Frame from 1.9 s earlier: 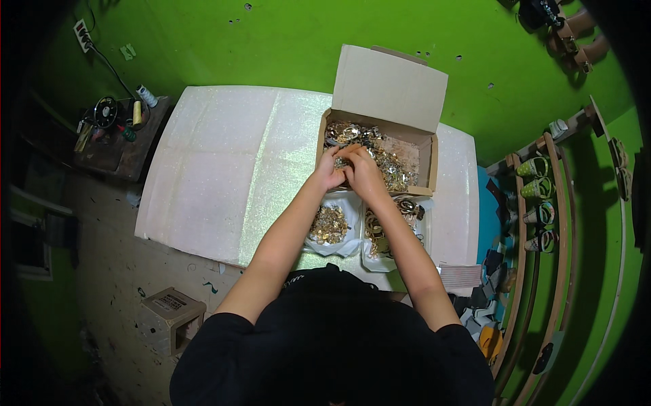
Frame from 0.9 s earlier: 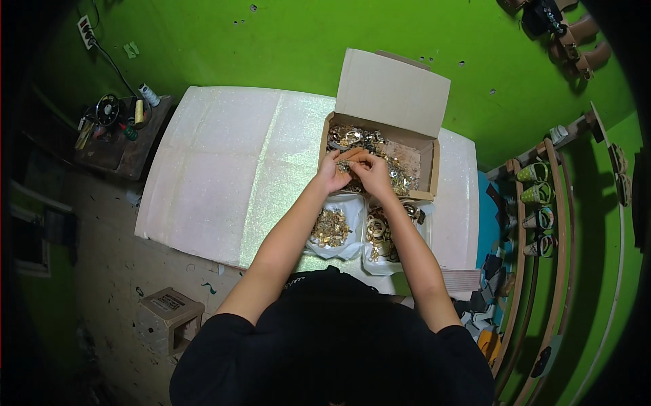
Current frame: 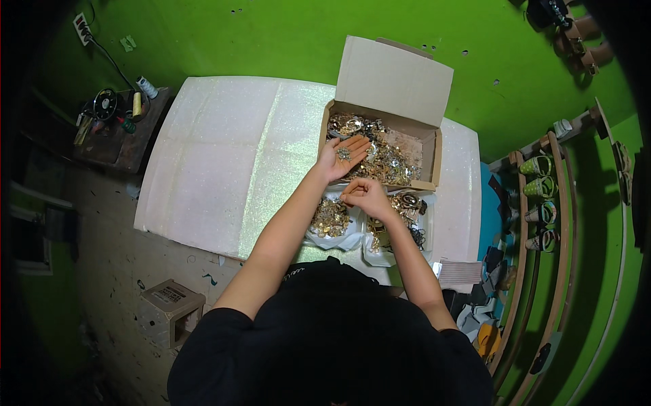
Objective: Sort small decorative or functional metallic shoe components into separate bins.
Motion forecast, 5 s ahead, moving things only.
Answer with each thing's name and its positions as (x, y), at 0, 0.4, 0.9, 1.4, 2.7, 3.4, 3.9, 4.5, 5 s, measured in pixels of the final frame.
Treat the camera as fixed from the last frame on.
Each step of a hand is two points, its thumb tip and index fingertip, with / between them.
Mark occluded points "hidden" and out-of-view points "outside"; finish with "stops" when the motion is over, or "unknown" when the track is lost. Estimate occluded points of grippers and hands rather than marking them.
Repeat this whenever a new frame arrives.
right hand: (345, 196)/(346, 195) (356, 183)/(351, 178) (347, 157)/(342, 145) (347, 157)/(345, 149) (348, 196)/(339, 196) (359, 165)/(356, 158) (355, 157)/(351, 149) (346, 174)/(350, 172) (353, 167)/(350, 160)

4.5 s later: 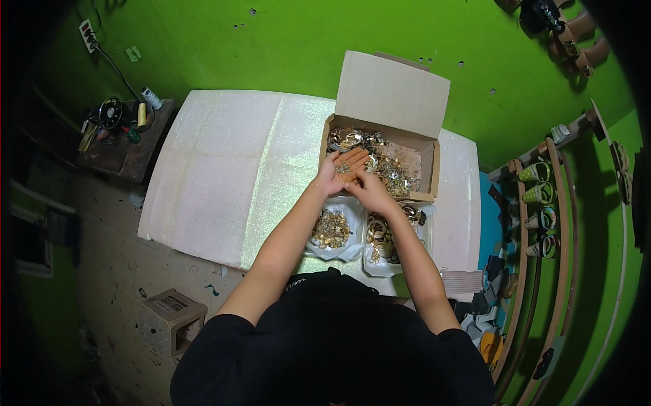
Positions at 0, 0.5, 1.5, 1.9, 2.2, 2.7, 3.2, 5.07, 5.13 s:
right hand: (346, 186)/(350, 184) (353, 179)/(350, 173) (340, 168)/(342, 160) (347, 161)/(347, 158) (344, 186)/(341, 186) (342, 200)/(343, 199) (342, 169)/(344, 159) (354, 172)/(349, 160) (355, 171)/(348, 159)

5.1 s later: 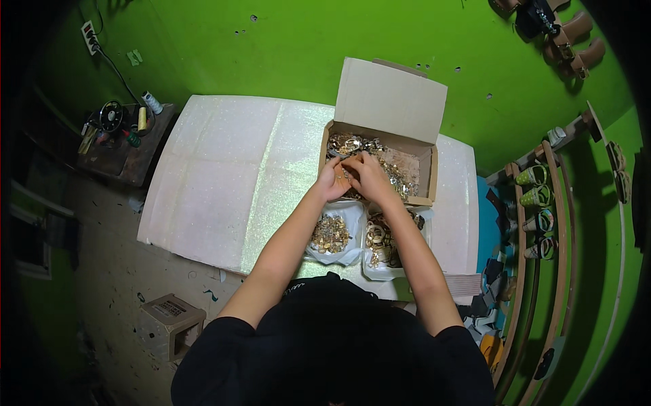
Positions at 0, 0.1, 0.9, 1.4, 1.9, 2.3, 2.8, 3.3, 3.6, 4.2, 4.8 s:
right hand: (354, 177)/(349, 165) (354, 176)/(348, 164) (348, 179)/(344, 172) (350, 176)/(347, 169) (341, 212)/(341, 209) (352, 196)/(351, 188) (352, 181)/(347, 172) (353, 177)/(352, 168) (351, 176)/(351, 169) (354, 186)/(357, 182) (353, 177)/(357, 179)

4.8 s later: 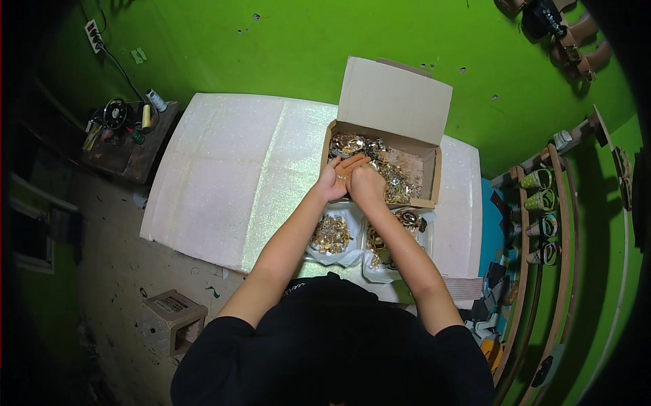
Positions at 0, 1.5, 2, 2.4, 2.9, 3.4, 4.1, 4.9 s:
right hand: (355, 178)/(359, 180) (347, 207)/(349, 203) (342, 179)/(342, 174) (343, 174)/(344, 170) (355, 174)/(355, 171) (346, 208)/(342, 204) (343, 215)/(345, 215) (368, 198)/(366, 198)

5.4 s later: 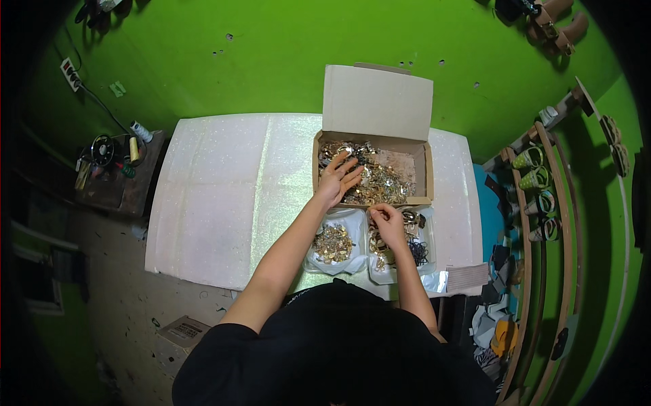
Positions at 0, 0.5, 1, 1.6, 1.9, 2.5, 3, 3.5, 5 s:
handful of gold and silver shoe ornaments: hidden hidden hidden hidden (394, 185) (375, 170) (348, 176) (333, 173) (345, 173)
left hand: (343, 165)/(350, 155) (341, 177)/(356, 164) (349, 176)/(352, 170) (347, 172)/(350, 168) (352, 170)/(355, 166) (351, 158)/(360, 160) (345, 162)/(353, 162) (330, 159)/(344, 156) (337, 164)/(349, 164)
right hand: (373, 211)/(370, 211) (392, 178)/(391, 176) (398, 171)/(405, 174) (389, 168)/(393, 176) (393, 169)/(396, 174) (376, 155)/(372, 162) (351, 157)/(355, 161) (375, 166)/(380, 166) (351, 180)/(349, 164)

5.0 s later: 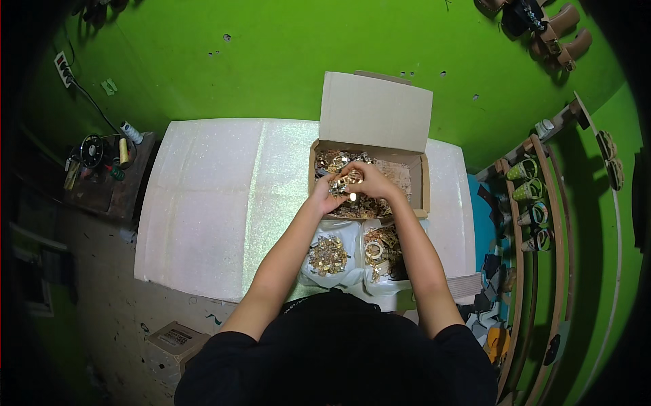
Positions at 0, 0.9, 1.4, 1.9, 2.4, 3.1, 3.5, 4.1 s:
black cord with metal tips: hidden hidden hidden hidden hidden (379, 159) (389, 148) (384, 155)
right hand: (348, 191)/(347, 174) (354, 175)/(358, 163) (383, 152)/(385, 151) (354, 160)/(353, 154) (349, 175)/(352, 164) (388, 153)/(391, 150) (402, 136)/(404, 133) (394, 143)/(396, 139)

